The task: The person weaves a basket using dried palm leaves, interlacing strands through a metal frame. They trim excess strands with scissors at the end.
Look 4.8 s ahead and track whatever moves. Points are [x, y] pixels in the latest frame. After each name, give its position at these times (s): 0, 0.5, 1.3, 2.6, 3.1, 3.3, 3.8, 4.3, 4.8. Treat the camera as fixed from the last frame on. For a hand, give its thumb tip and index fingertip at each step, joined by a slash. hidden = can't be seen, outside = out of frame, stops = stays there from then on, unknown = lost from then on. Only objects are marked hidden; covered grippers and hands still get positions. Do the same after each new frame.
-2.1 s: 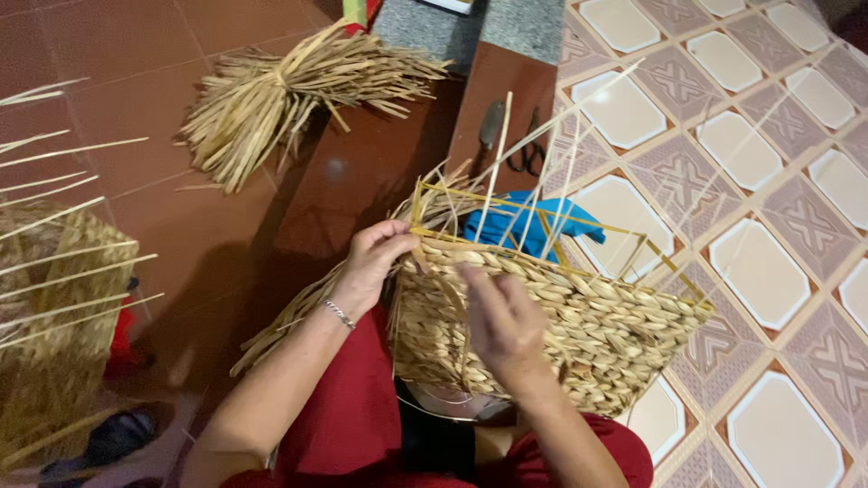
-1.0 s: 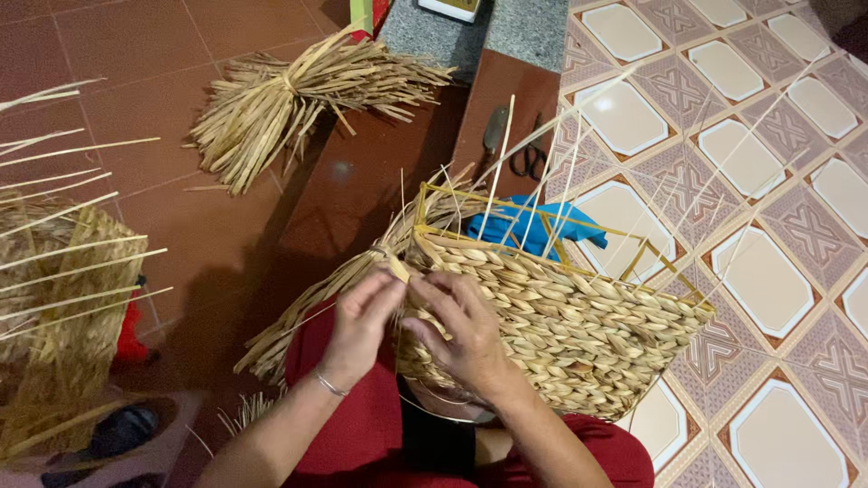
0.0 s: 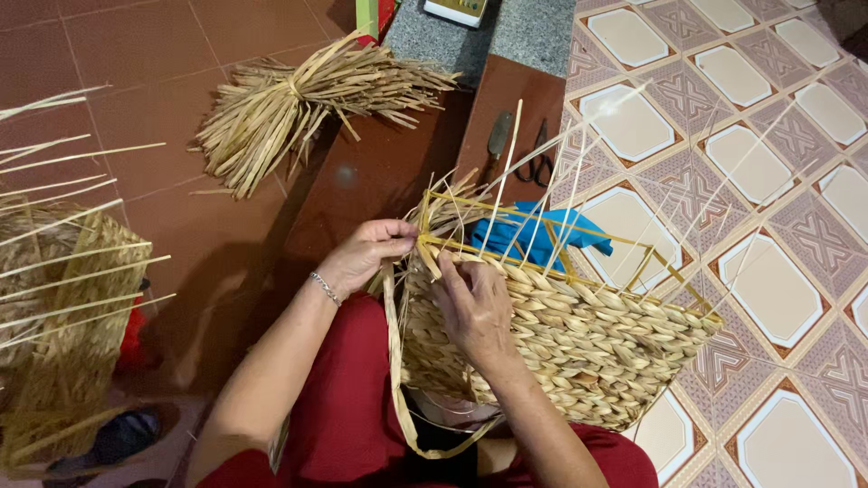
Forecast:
long dried palm leaf strand: [397, 393] [390, 394] [391, 395] [392, 396] [388, 337] [449, 243] [610, 281] [606, 294] [576, 293]
short dried palm leaf strand: hidden hidden hidden hidden [443, 283] [441, 286] [451, 289] [450, 300] [438, 318]
left hand: [412, 243]/[422, 235] [416, 238]/[429, 235] [408, 239]/[422, 235] [420, 232]/[433, 236] [429, 236]/[427, 244] [429, 232]/[418, 245] [430, 229]/[422, 238] [429, 234]/[411, 239] [420, 265]/[431, 252]
right hand: [439, 290]/[444, 256] [430, 280]/[437, 252] [440, 269]/[440, 246] [430, 255]/[443, 250] [490, 244]/[490, 251] [585, 237]/[582, 243] [822, 345]/[797, 366] [782, 367]/[780, 377] [451, 340]/[475, 306]

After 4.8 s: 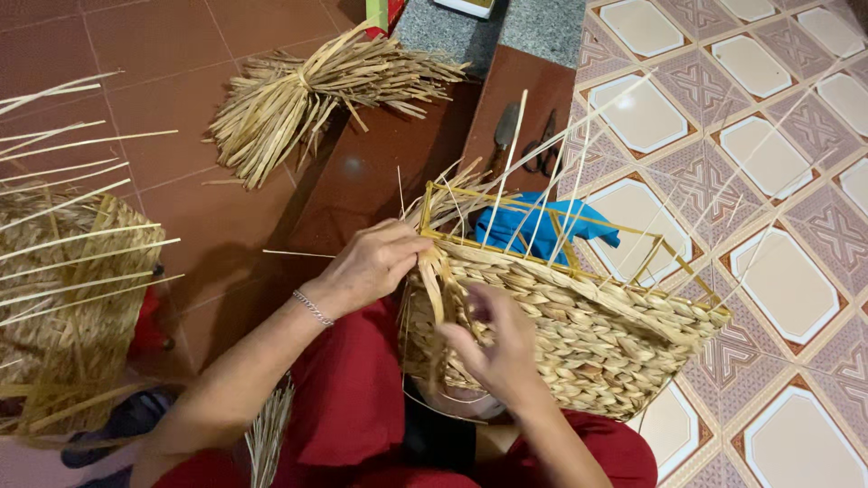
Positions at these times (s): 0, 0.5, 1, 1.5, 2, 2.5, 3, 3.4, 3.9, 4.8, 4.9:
long dried palm leaf strand: [576, 286] [581, 298] [591, 306] [550, 315] [510, 323] [471, 331] [515, 343] [457, 286] [458, 329] [453, 281] [460, 277]
short dried palm leaf strand: [437, 309] [492, 280] [474, 251] [453, 245] [458, 255] [460, 249] [473, 251] hidden hidden hidden hidden
left hand: [419, 256]/[431, 243] [427, 260]/[447, 225] [435, 250]/[447, 230] [428, 242]/[445, 231] [435, 238]/[437, 228] [441, 257]/[449, 252] [440, 257]/[436, 245] [428, 279]/[418, 277] [434, 258]/[434, 250] [444, 234]/[438, 233] [448, 238]/[443, 230]
right hand: [449, 331]/[474, 297] [473, 284]/[480, 271] [490, 283]/[490, 246] [498, 268]/[474, 229] [476, 271]/[479, 225] [494, 265]/[489, 242] [489, 273]/[496, 252] [458, 252]/[478, 252] [466, 265]/[483, 266] [452, 294]/[461, 295] [459, 290]/[474, 287]

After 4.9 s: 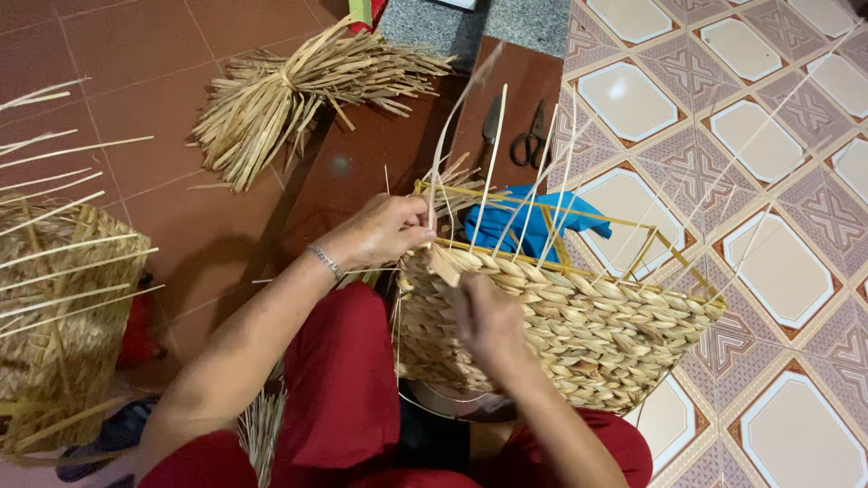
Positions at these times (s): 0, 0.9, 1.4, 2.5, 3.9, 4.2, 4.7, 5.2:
long dried palm leaf strand: [448, 274] [559, 303] [610, 297] [463, 258] [573, 352] [552, 331] [495, 266] [497, 327]
short dried palm leaf strand: hidden [486, 266] [480, 329] hidden [460, 275] [468, 287] [483, 273] [499, 257]
left hand: [434, 235]/[430, 227] [434, 248]/[448, 234] [454, 281]/[439, 267] [431, 266]/[440, 257] [457, 233]/[452, 209] [451, 242]/[457, 239] [451, 274]/[482, 254] [468, 263]/[460, 252]
right hand: [447, 287]/[462, 284] [516, 282]/[523, 264] [506, 265]/[513, 262] [454, 269]/[480, 255] [477, 300]/[501, 297] [475, 302]/[484, 298] [515, 292]/[506, 265] [503, 269]/[514, 258]

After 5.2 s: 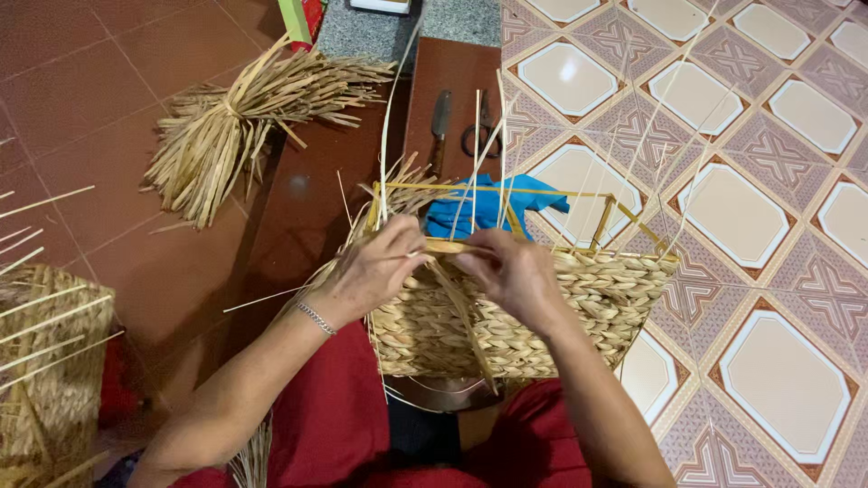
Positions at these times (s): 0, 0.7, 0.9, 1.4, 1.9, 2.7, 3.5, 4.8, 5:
long dried palm leaf strand: [464, 314] [475, 342] [474, 329] [491, 349] [516, 321] [478, 268] [571, 281] [561, 294] [557, 291]
short dried palm leaf strand: [454, 247] [448, 256] [454, 255] [465, 265] [461, 281] [488, 313] [467, 294] [473, 290] [482, 281]
left hand: [426, 258]/[417, 249] [423, 241]/[418, 232] [434, 241]/[429, 242] [436, 240]/[421, 212] [441, 249]/[457, 244] [452, 261]/[442, 253] [440, 265]/[439, 259] [465, 254]/[469, 253] [448, 258]/[473, 248]
right hand: [458, 257]/[469, 245] [453, 268]/[466, 271] [460, 263]/[481, 270] [472, 286]/[490, 288] [474, 302]/[473, 282] [491, 270]/[493, 281] [469, 253]/[484, 255] [485, 305]/[497, 297] [501, 304]/[503, 289]

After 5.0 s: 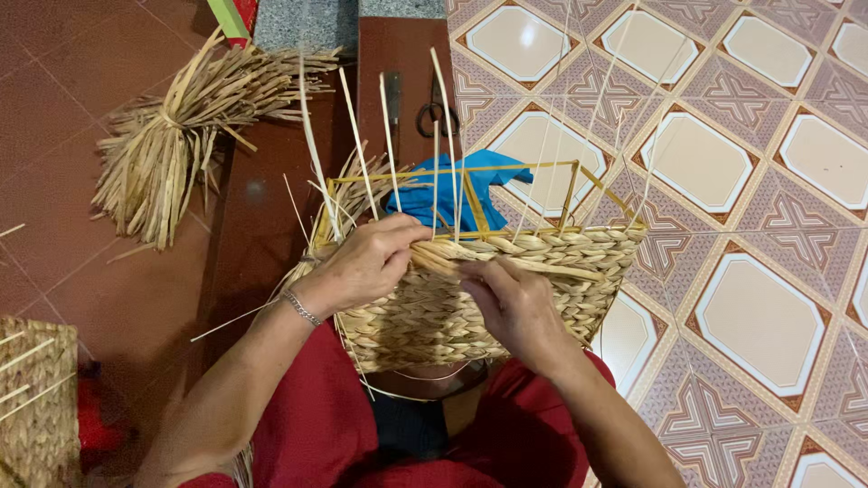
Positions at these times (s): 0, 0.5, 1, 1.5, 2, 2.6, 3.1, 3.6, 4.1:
long dried palm leaf strand: [522, 266] [513, 318] [453, 241] [447, 247] [445, 252] [456, 254] [467, 263] [461, 274] [585, 264]
short dried palm leaf strand: [445, 266] [459, 248] [452, 259] [446, 271] [439, 284] [441, 283] [440, 278] hidden hidden
left hand: [409, 247]/[433, 234] [446, 277]/[434, 245] [425, 256]/[423, 253] [420, 274]/[418, 271] [424, 281]/[415, 276] [433, 258]/[428, 249] [438, 235]/[421, 218] [429, 248]/[440, 234] [442, 273]/[456, 251]
right hand: [466, 287]/[466, 271] [476, 245]/[480, 242] [457, 252]/[463, 236] [439, 260]/[464, 246] [440, 256]/[467, 249] [463, 259]/[484, 265] [476, 281]/[495, 268] [458, 293]/[468, 287] [478, 268]/[471, 245]

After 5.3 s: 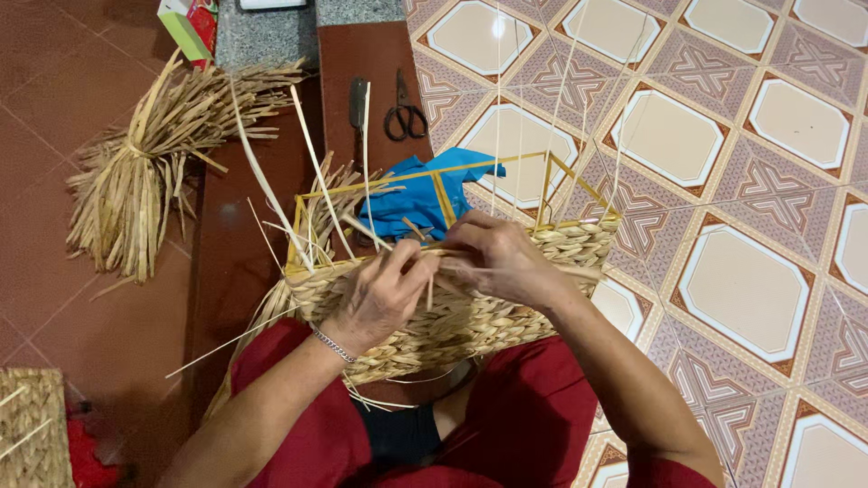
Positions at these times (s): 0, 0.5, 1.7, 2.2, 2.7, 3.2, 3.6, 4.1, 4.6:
long dried palm leaf strand: [522, 264] [532, 273] [522, 262] [524, 257] [533, 260] [539, 266] [531, 295] hidden hidden
short dried palm leaf strand: hidden hidden [448, 289] [503, 302] [470, 262] [474, 245] [442, 233] hidden hidden
left hand: [423, 274]/[428, 259] [410, 281]/[414, 274] [428, 253]/[429, 251] [441, 281]/[444, 268] [438, 278]/[443, 268] [431, 290]/[449, 268] [425, 291]/[444, 268] [431, 233]/[439, 232] [436, 263]/[452, 259]
right hand: [444, 267]/[444, 248] [445, 260]/[454, 256] [478, 300]/[482, 273] [517, 303]/[498, 285] [473, 282]/[475, 254] [473, 269]/[477, 268] [452, 265]/[463, 259] [440, 288]/[451, 260] [450, 282]/[449, 259]

